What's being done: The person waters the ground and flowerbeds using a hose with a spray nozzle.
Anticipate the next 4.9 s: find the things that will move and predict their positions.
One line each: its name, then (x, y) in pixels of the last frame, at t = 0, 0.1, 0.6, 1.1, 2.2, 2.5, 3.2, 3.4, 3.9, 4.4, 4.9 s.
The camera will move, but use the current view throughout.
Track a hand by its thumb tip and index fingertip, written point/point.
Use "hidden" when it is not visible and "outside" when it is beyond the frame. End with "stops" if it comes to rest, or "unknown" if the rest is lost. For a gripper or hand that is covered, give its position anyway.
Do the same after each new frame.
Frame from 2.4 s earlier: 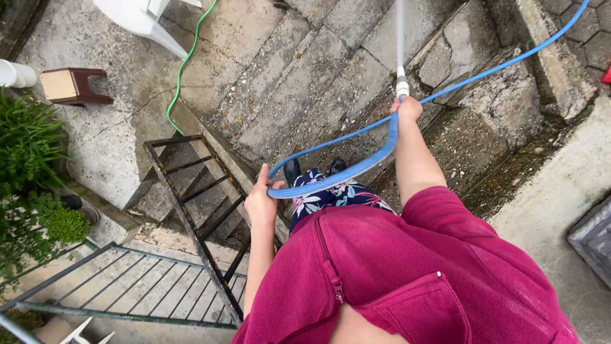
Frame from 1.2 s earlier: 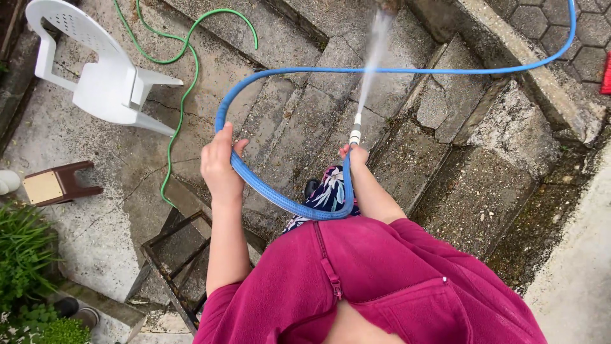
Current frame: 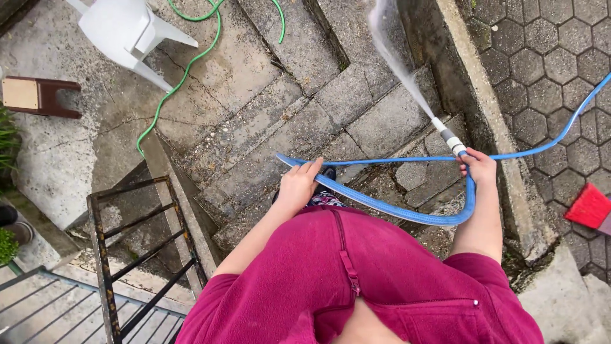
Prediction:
blue garden hose with spray nozzle: (406, 214) (408, 212) (405, 181) (411, 147) (551, 123) (552, 115) (526, 113) (515, 116) (432, 135) (350, 176) (320, 232)
left hand: (316, 180)/(321, 162) (320, 177)/(324, 158) (307, 153)/(314, 133) (310, 130)/(314, 110) (407, 93)/(412, 77) (404, 90)/(409, 73) (388, 93)/(384, 81) (379, 103)/(369, 94) (344, 157)/(334, 160) (285, 218)/(279, 219) (263, 284)/(260, 285)
right hand: (460, 155)/(466, 148) (469, 150)/(476, 144) (470, 111)/(476, 101) (480, 40)/(487, 29) (520, 90)/(522, 85) (518, 75)/(519, 68) (492, 80)/(490, 74) (484, 87)/(483, 82) (445, 73)/(440, 74) (323, 102)/(327, 106) (279, 172)/(278, 171)

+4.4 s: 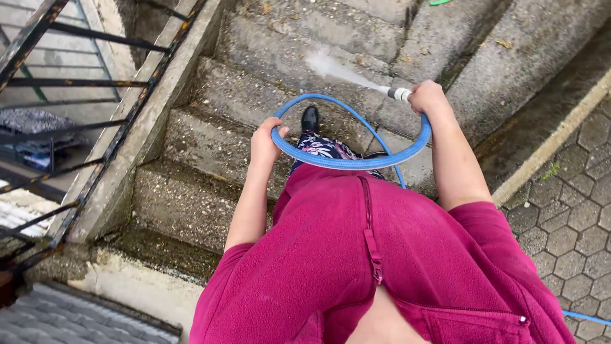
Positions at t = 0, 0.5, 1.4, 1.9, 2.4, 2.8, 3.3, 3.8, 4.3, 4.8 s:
blue garden hose with spray nozzle: (358, 164) (290, 165) (277, 151) (275, 154) (283, 146) (282, 149) (277, 119) (284, 101) (289, 111) (300, 114)
left hand: (287, 128)/(282, 123) (213, 143)/(210, 140) (200, 130)/(197, 129) (199, 138)/(195, 137) (206, 138)/(203, 136) (201, 127)/(199, 126) (203, 124)/(200, 125) (208, 119)/(205, 121) (209, 117)/(207, 117) (219, 119)/(214, 117)
right hand: (414, 97)/(411, 102) (319, 91)/(319, 89) (309, 89)/(308, 86) (296, 79)/(296, 75) (318, 87)/(320, 81) (315, 77)/(314, 71) (302, 25)/(294, 18) (319, 5)/(319, 8) (323, 23)/(313, 18) (353, 37)/(358, 38)

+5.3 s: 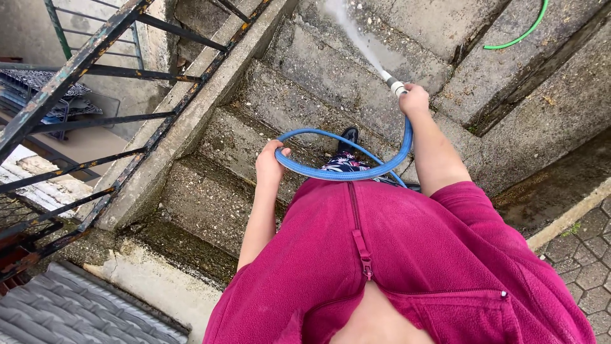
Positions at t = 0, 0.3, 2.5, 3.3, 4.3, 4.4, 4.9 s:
blue garden hose with spray nozzle: (355, 176) (355, 175) (425, 165) (373, 175) (347, 177) (344, 182) (362, 173)
left hand: (289, 149)/(283, 146) (291, 147)/(285, 143) (354, 143)/(346, 136) (329, 127)/(325, 121) (315, 130)/(310, 123) (319, 128)/(314, 121) (333, 130)/(328, 124)
right hand: (403, 94)/(402, 88) (398, 94)/(396, 88) (486, 86)/(488, 86) (440, 157)/(439, 154) (420, 156)/(415, 154) (418, 157)/(413, 156) (432, 172)/(429, 167)

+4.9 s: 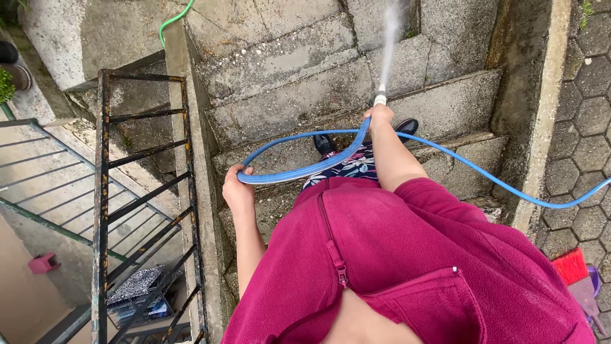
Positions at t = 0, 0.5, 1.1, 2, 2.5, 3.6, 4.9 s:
blue garden hose with spray nozzle: (317, 167) (356, 181) (483, 180) (558, 142) (556, 136) (543, 118) (545, 119)
left hand: (250, 169)/(244, 168) (290, 159)/(282, 155) (369, 137)/(362, 128) (445, 112)/(436, 105) (454, 102)/(441, 95) (437, 88)/(431, 81) (445, 81)/(433, 75)
right hand: (379, 106)/(373, 106) (418, 110)/(418, 109) (486, 113)/(486, 109) (554, 61)/(550, 57) (608, 15)/(607, 8) outside outside

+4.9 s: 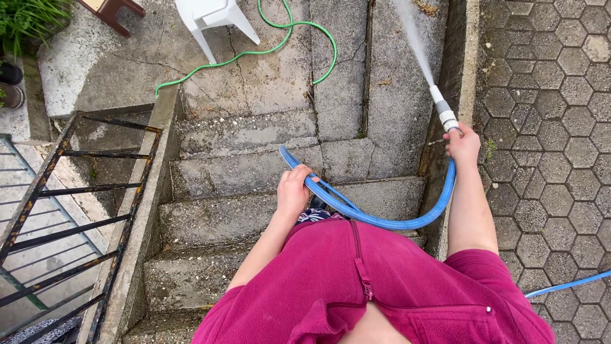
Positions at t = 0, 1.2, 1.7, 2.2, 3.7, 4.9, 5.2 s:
blue garden hose with spray nozzle: (401, 225) (342, 213) (339, 216) (336, 215) (491, 288) (497, 219) (505, 214)
left hand: (318, 178)/(312, 172) (336, 183)/(336, 175) (337, 180)/(333, 170) (329, 179)/(324, 169) (416, 206)/(402, 201) (416, 150)/(405, 149) (421, 141)/(409, 141)
right hand: (452, 130)/(454, 124) (408, 236)/(411, 235) (393, 230)/(397, 228) (413, 216)/(420, 213) (499, 235)/(504, 230) (536, 157)/(542, 150) (545, 151)/(552, 143)

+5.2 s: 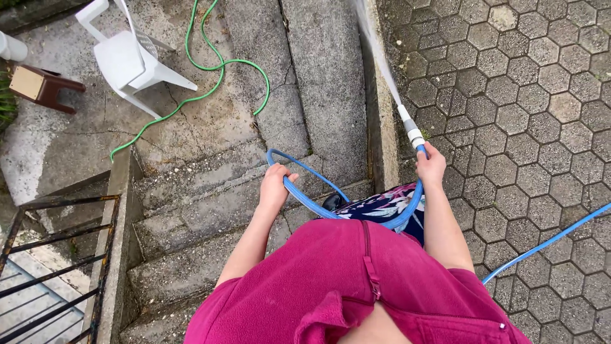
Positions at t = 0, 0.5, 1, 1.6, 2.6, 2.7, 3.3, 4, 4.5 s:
blue garden hose with spray nozzle: (393, 223) (403, 195) (490, 171) outside (518, 111) (522, 112) (533, 126) (503, 181) (486, 172)
left hand: (298, 175)/(289, 177) (299, 164)/(291, 169) (391, 140)/(381, 145) (510, 122)/(495, 133) (520, 69)/(506, 81) (522, 73)/(509, 84) (532, 85)/(522, 97) (476, 177)/(483, 187) (463, 167)/(465, 183)
right hand: (421, 152)/(426, 143) (421, 133)/(427, 126) (471, 131)/(472, 123) (572, 104)/(569, 96) (576, 40)/(570, 33) (575, 39)/(569, 34) (573, 44)/(568, 39) (438, 92)/(439, 94) (425, 66)/(426, 72)

